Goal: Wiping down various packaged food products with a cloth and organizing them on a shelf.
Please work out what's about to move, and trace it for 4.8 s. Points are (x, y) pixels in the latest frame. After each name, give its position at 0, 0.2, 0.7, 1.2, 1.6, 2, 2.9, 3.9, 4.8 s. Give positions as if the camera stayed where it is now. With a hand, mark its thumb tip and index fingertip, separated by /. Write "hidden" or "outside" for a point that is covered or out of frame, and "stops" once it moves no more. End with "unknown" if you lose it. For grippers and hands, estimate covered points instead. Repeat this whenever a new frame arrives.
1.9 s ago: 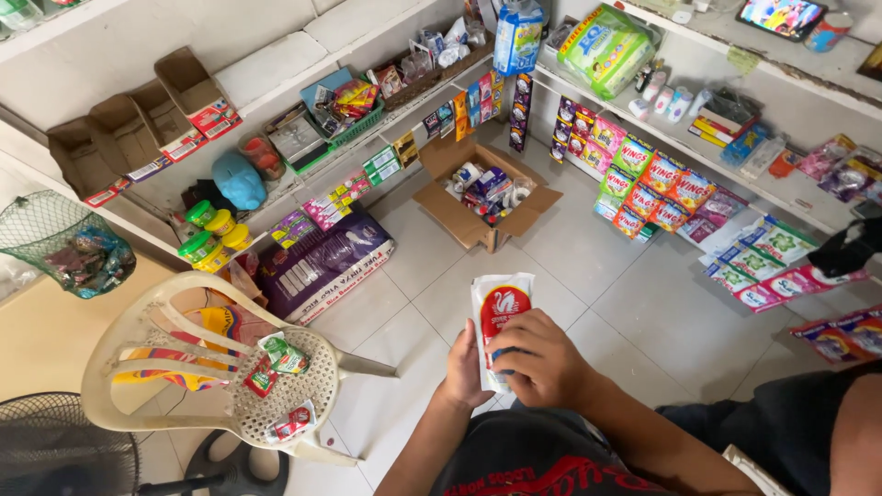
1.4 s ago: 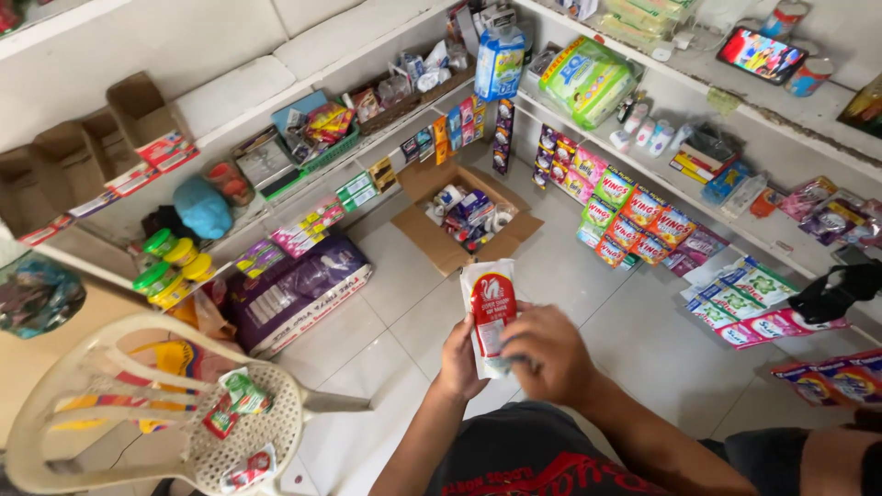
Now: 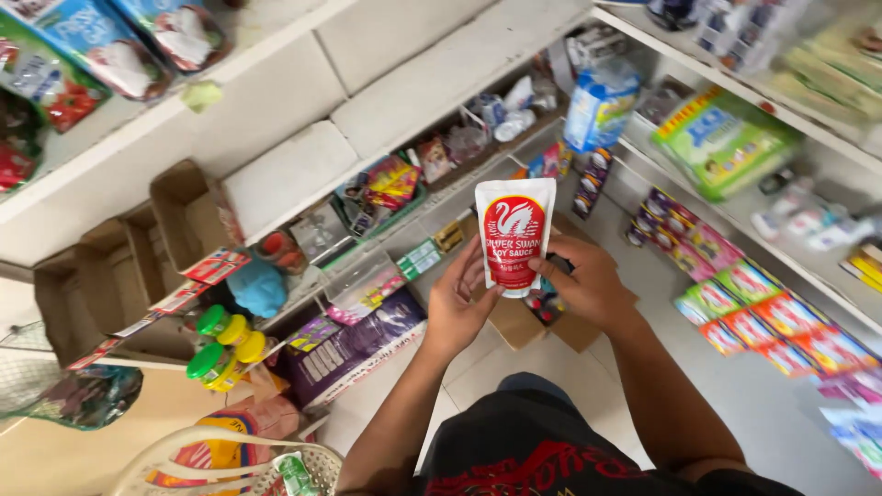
red and white soy sauce pouch: (514, 237) (466, 174) outside outside hidden hidden hidden hidden hidden
blue-grey wiping cloth: (558, 265) (514, 197) outside outside (338, 334) outside (447, 491) outside outside
left hand: (507, 291)/(476, 236) (470, 235)/(432, 187) outside (326, 47)/(263, 9) (349, 373)/(295, 382) outside outside outside outside/(678, 482)
right hand: (532, 263)/(531, 256) (490, 195)/(485, 189) outside outside (315, 344)/(307, 337) outside outside outside outside

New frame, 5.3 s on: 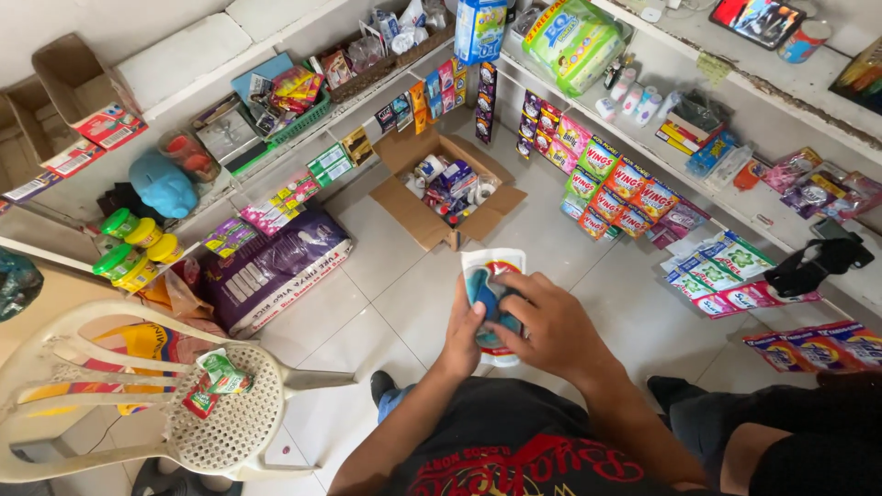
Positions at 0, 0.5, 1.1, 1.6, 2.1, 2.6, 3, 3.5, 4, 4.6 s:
red and white soy sauce pouch: (495, 303) (504, 322) (489, 300) (502, 311) (494, 306) (485, 299) (491, 304) (489, 308) (462, 278) (474, 290)
blue-grey wiping cloth: (492, 306) (501, 285) (485, 295) (493, 284) (492, 293) (484, 295) (493, 299) (507, 281) (475, 316) (473, 303)
left hand: (477, 307)/(475, 264) (495, 316)/(488, 267) (468, 309)/(467, 264) (489, 316)/(479, 269) (458, 304)/(475, 263) (457, 296)/(467, 262) (460, 298)/(472, 265) (460, 303)/(483, 265) (428, 287)/(443, 246) (433, 293)/(460, 252)
right hand: (489, 324)/(505, 313) (513, 297)/(493, 284) (479, 325)/(479, 319) (508, 306)/(495, 301) (488, 320)/(490, 329) (490, 319)/(479, 288) (482, 323)/(471, 295) (500, 304)/(482, 282) (482, 334)/(456, 336) (476, 327)/(457, 303)

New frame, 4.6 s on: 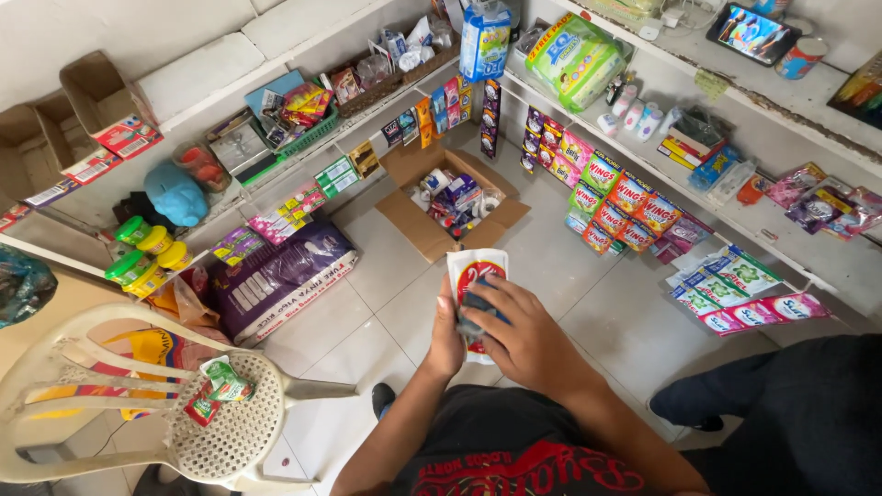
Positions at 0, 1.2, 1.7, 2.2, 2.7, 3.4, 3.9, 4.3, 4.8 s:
red and white soy sauce pouch: (478, 300) (472, 287) (487, 302) (502, 334) (472, 293) (477, 296) (467, 290) (465, 288) (447, 285)
blue-grey wiping cloth: (475, 309) (474, 326) (479, 305) (504, 279) (482, 322) (478, 302) (472, 315) (473, 338) (482, 363)
left hand: (437, 299)/(464, 260) (429, 287)/(451, 246) (444, 301)/(462, 266) (475, 304)/(500, 271) (434, 288)/(449, 254) (437, 292)/(454, 257) (424, 288)/(442, 254) (418, 286)/(446, 256) (402, 289)/(432, 261)
right hand: (479, 333)/(460, 308) (480, 350)/(458, 348) (478, 336)/(461, 321) (494, 318)/(479, 296) (483, 345)/(466, 339) (469, 352)/(457, 326) (477, 344)/(456, 344) (477, 369)/(464, 365) (490, 375)/(472, 366)

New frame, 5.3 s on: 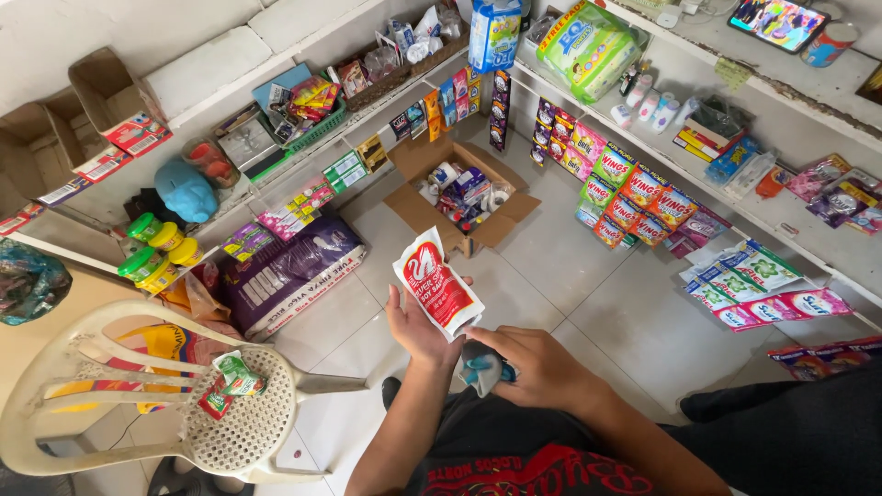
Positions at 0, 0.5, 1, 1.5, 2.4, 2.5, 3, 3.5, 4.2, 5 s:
red and white soy sauce pouch: (438, 284) (445, 285) (455, 288) (479, 292) (475, 293) (474, 293) (478, 296) (453, 290) stops
blue-grey wiping cloth: (485, 371) (485, 367) (506, 377) (489, 317) (483, 325) (485, 324) (488, 327) (491, 332) (487, 340) (503, 344)
left hand: (395, 291)/(426, 259) (405, 288)/(433, 255) (430, 292)/(429, 256) (461, 296)/(464, 261) (457, 290)/(460, 256) (457, 290)/(463, 257) (458, 289)/(467, 259) (420, 284)/(441, 263) (414, 291)/(438, 274) (437, 299)/(433, 272)
right hand: (483, 381)/(469, 328) (490, 384)/(471, 325) (490, 381)/(497, 353) (496, 351)/(468, 332) (484, 351)/(469, 353) (483, 352)/(468, 353) (487, 349)/(472, 354) (492, 351)/(471, 353) (483, 359)/(480, 345) (501, 368)/(509, 360)

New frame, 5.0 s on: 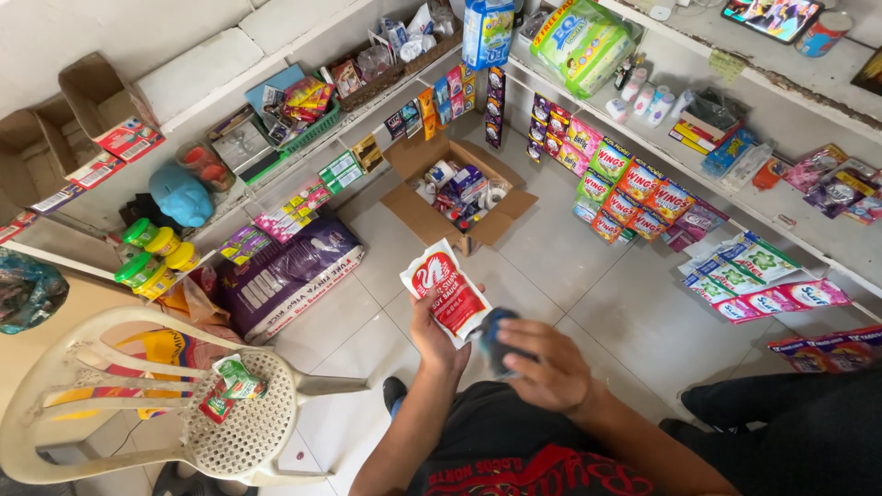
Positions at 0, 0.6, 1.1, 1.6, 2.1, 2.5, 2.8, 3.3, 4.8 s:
red and white soy sauce pouch: (445, 292) (473, 298) (467, 298) (488, 314) (496, 319) (483, 310) (478, 307) (483, 306) (514, 323)
blue-grey wiping cloth: (502, 342) (524, 321) (507, 339) (500, 296) (509, 305) (491, 305) (487, 314) (488, 310) (507, 295)
left hand: (436, 297)/(431, 270) (483, 312)/(460, 272) (449, 293)/(450, 261) (448, 301)/(499, 299) (451, 303)/(506, 303) (440, 294)/(495, 289) (435, 287)/(504, 278) (444, 292)/(498, 287) (472, 307)/(522, 313)
right hand: (501, 365)/(508, 357) (492, 335)/(497, 305) (490, 350)/(483, 329) (487, 346)/(477, 322) (501, 348)/(493, 331) (498, 351)/(471, 330) (503, 344)/(485, 334) (479, 355)/(482, 326) (492, 344)/(481, 315)

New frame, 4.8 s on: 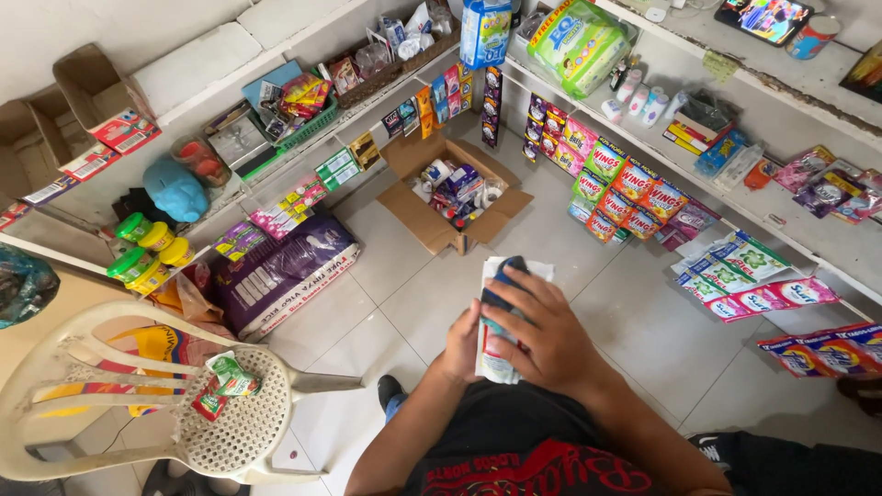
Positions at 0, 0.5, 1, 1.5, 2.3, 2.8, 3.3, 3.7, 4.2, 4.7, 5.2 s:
red and white soy sauce pouch: (510, 320) (500, 317) (453, 276) (417, 261) (397, 276) (368, 270) (381, 274) (384, 288) (360, 269) (384, 283) (374, 281)
blue-grey wiping cloth: (504, 289) (506, 290) (439, 307) (386, 271) (352, 274) (342, 290) (360, 266) (404, 273) (386, 303) (389, 259) (343, 286)
left hand: (468, 304)/(518, 309) (460, 300)/(507, 301) (415, 243)/(486, 247) (388, 232)/(454, 240) (371, 259)/(407, 264) (337, 253)/(404, 246) (350, 261)/(392, 256) (366, 271)/(393, 267) (325, 244)/(366, 235) (346, 245)/(400, 248) (336, 247)/(403, 246)
right hand: (489, 339)/(479, 310) (495, 326)/(499, 287) (451, 336)/(433, 315) (378, 300)/(379, 272) (360, 307)/(342, 267) (351, 313)/(329, 289) (366, 285)/(361, 263) (384, 283)/(396, 270) (378, 306)/(389, 295) (373, 274)/(383, 250) (350, 322)/(334, 313)

